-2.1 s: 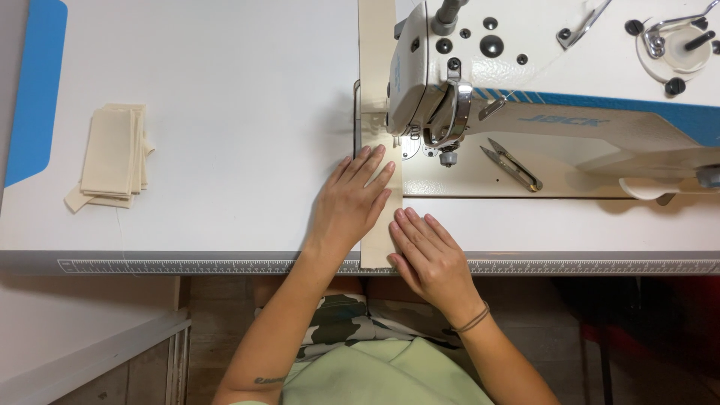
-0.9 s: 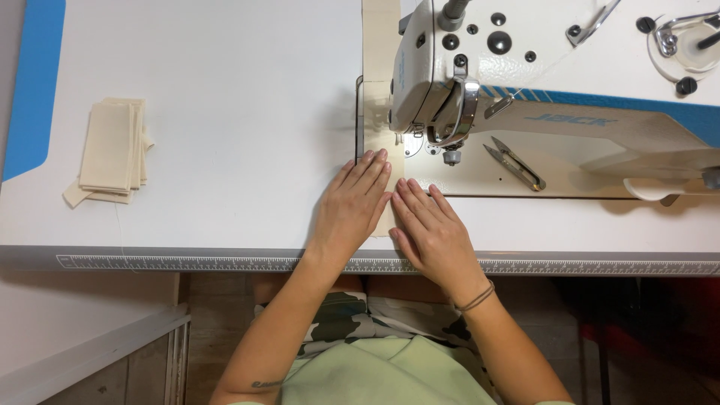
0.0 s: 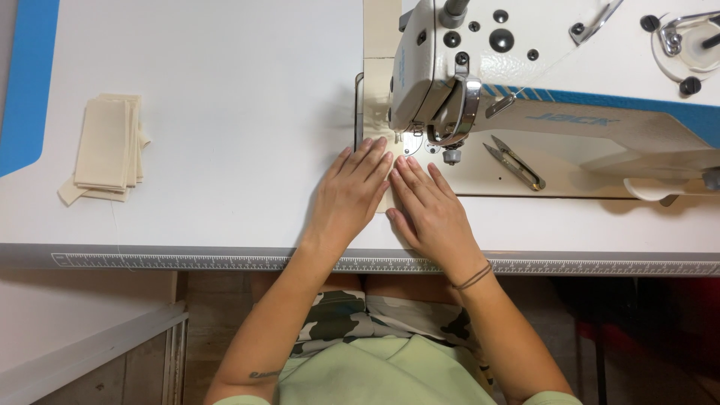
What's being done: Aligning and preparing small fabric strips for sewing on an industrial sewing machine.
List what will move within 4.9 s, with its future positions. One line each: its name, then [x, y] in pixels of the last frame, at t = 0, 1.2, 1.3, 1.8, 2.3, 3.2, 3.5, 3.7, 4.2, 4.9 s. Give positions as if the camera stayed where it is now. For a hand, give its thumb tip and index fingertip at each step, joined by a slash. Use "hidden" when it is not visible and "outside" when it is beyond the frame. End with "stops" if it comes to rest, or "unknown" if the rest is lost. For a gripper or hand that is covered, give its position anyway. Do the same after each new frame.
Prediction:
cream fabric strip: [381, 133] [379, 112] [379, 112] [380, 100] [377, 88] [377, 75] [378, 75] [379, 75] [383, 60] [405, 64]
white sewing machine reverse lever: [650, 189] [650, 189] [650, 189] [650, 189] [650, 189] [628, 189] [627, 189] [647, 186] [647, 191] [642, 189]
left hand: [388, 181]/[393, 155] [375, 176]/[390, 160] [373, 174]/[389, 158] [375, 175]/[391, 156] [372, 172]/[390, 148] [367, 154]/[384, 130] [368, 160]/[386, 134] [368, 158]/[386, 133] [358, 104]/[367, 93] outside
right hand: [385, 208]/[388, 171] [378, 210]/[390, 168] [380, 211]/[391, 171] [378, 208]/[391, 162] [441, 193]/[450, 163] [612, 196]/[605, 198] [602, 194]/[605, 196] [600, 197]/[634, 187] [596, 196]/[660, 191] [615, 215]/[655, 205]

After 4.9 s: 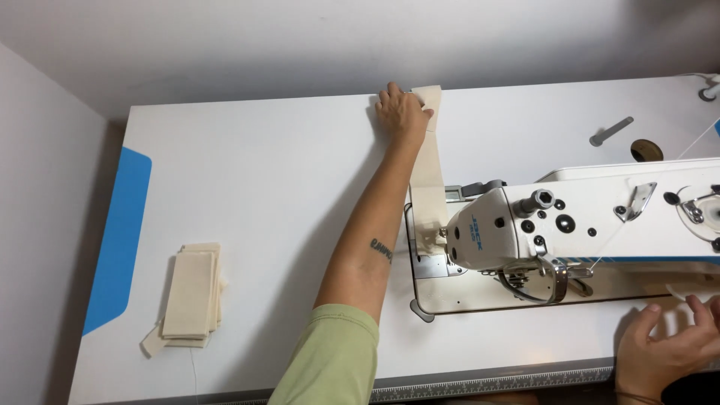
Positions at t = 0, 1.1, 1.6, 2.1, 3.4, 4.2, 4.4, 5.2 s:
cream fabric strip: [426, 174] [429, 300] [438, 319] [449, 353] [415, 205] [427, 196] [436, 216] [436, 216]
stack of cream fabric strips: [192, 295] [192, 295] [192, 295] [192, 295] [192, 295] [192, 295] [192, 295] [308, 335]
left hand: [431, 110]/[421, 107] [437, 334]/[442, 362] [446, 376]/[435, 378] [438, 322]/[406, 303] [390, 150]/[370, 134] [423, 153]/[420, 131] [386, 182]/[385, 163] [315, 329]/[287, 314]
right hand: [659, 309]/[695, 301] [598, 340]/[615, 329] [531, 381]/outside outside [501, 398]/[463, 338] [465, 330]/[469, 303] [463, 331]/[467, 307] [460, 332]/[462, 312]

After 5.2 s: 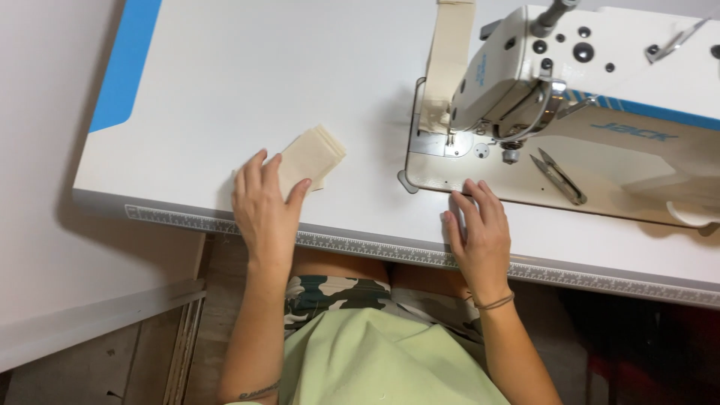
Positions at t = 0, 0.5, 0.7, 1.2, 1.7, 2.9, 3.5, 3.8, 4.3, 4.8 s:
cream fabric strip: [295, 166] [271, 138] [267, 140] [424, 229] [424, 212] [428, 209] [427, 208] [426, 206] stops
stack of cream fabric strips: [297, 169] [280, 145] stops
white sewing machine reverse lever: [693, 214] [693, 214] [693, 214] [693, 214] [693, 214] [693, 214] [693, 214] [693, 214] [693, 214] [663, 213]
left hand: [306, 181]/[282, 159] [271, 155]/[256, 157] [306, 159]/[289, 175] [440, 189]/[410, 156] [431, 187]/[446, 167] [449, 191]/[452, 160] [441, 190]/[449, 160] [438, 188]/[449, 159] [435, 180]/[448, 153] [431, 179]/[445, 156]
right hand: [447, 212]/[453, 195] [446, 216]/[453, 197] [446, 220]/[453, 196] [435, 247]/[466, 206] [435, 206]/[445, 182] [431, 202]/[446, 169] [424, 207]/[445, 169] [423, 207]/[445, 167] [463, 203]/[491, 170] [631, 223]/[661, 215]

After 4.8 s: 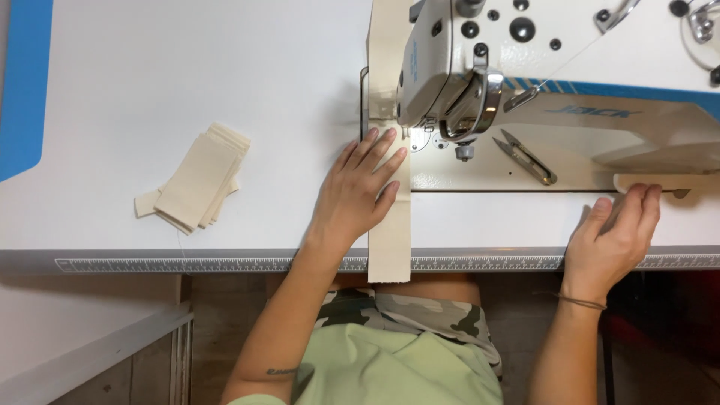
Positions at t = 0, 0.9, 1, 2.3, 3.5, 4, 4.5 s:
cream fabric strip: [390, 202] [392, 205] [392, 205] [394, 200] [393, 178] [392, 165] [393, 151]
white sewing machine reverse lever: [641, 182] [642, 181] [642, 181] [665, 178] stops
left hand: [394, 179]/[405, 152] [395, 183]/[404, 158] [395, 184]/[404, 159] [408, 194]/[414, 171] [398, 183]/[409, 167] [395, 180]/[405, 163] [401, 182]/[406, 161]
right hand: [609, 199]/[639, 185] [603, 194]/[641, 182] [602, 194]/[642, 181] [407, 256]/[405, 242] [398, 249]/[399, 222] [400, 247]/[399, 218] [397, 248]/[403, 214]

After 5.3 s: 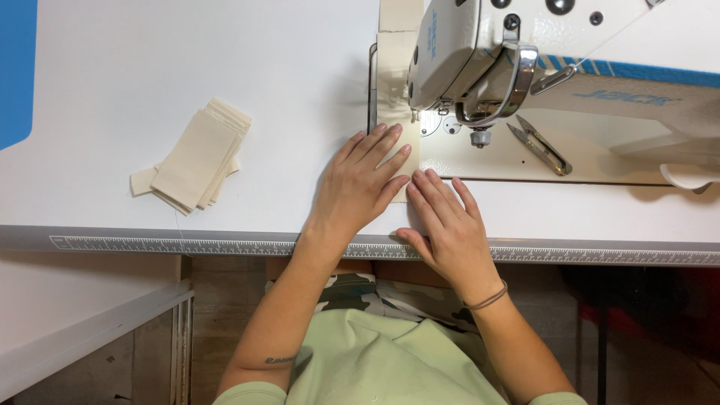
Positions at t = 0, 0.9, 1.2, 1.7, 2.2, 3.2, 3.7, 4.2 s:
cream fabric strip: [396, 117] [393, 94] [394, 87] [394, 74] [394, 68] [393, 63] stops
white sewing machine reverse lever: [686, 177] [686, 177] [686, 177] [686, 177] [686, 177] [680, 178] [656, 177] [665, 177]
left hand: [411, 177]/[412, 148] [402, 172]/[411, 153] [402, 171]/[409, 150] [404, 171]/[407, 147] [407, 172]/[404, 138] stops
right hand: [392, 230]/[406, 185] [386, 216]/[407, 162] [385, 212]/[408, 156] [385, 200]/[407, 142] [386, 199]/[407, 145] [630, 192]/[676, 177] [635, 186]/[636, 182] [637, 187]/[646, 183]

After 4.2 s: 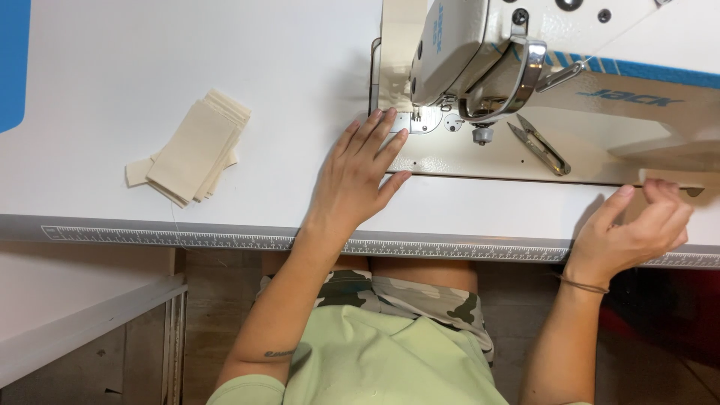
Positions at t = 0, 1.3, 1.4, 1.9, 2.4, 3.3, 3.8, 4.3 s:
cream fabric strip: [191, 150] [198, 134] [195, 135] [407, 208] [395, 199] [400, 193] stops
white sewing machine reverse lever: [666, 179] [686, 181] stops
left hand: [409, 169]/[406, 131] [202, 133]/[181, 123] [203, 129]/[192, 125] [391, 181]/[377, 143] [397, 155]/[396, 124] [410, 163]/[416, 134] stops
right hand: [638, 188]/[646, 185] [482, 218]/[484, 202] [482, 218]/[484, 203] [435, 250]/[478, 189] [401, 185]/[410, 154] [404, 184]/[414, 145] [398, 188]/[414, 147] [395, 189]/[414, 145]

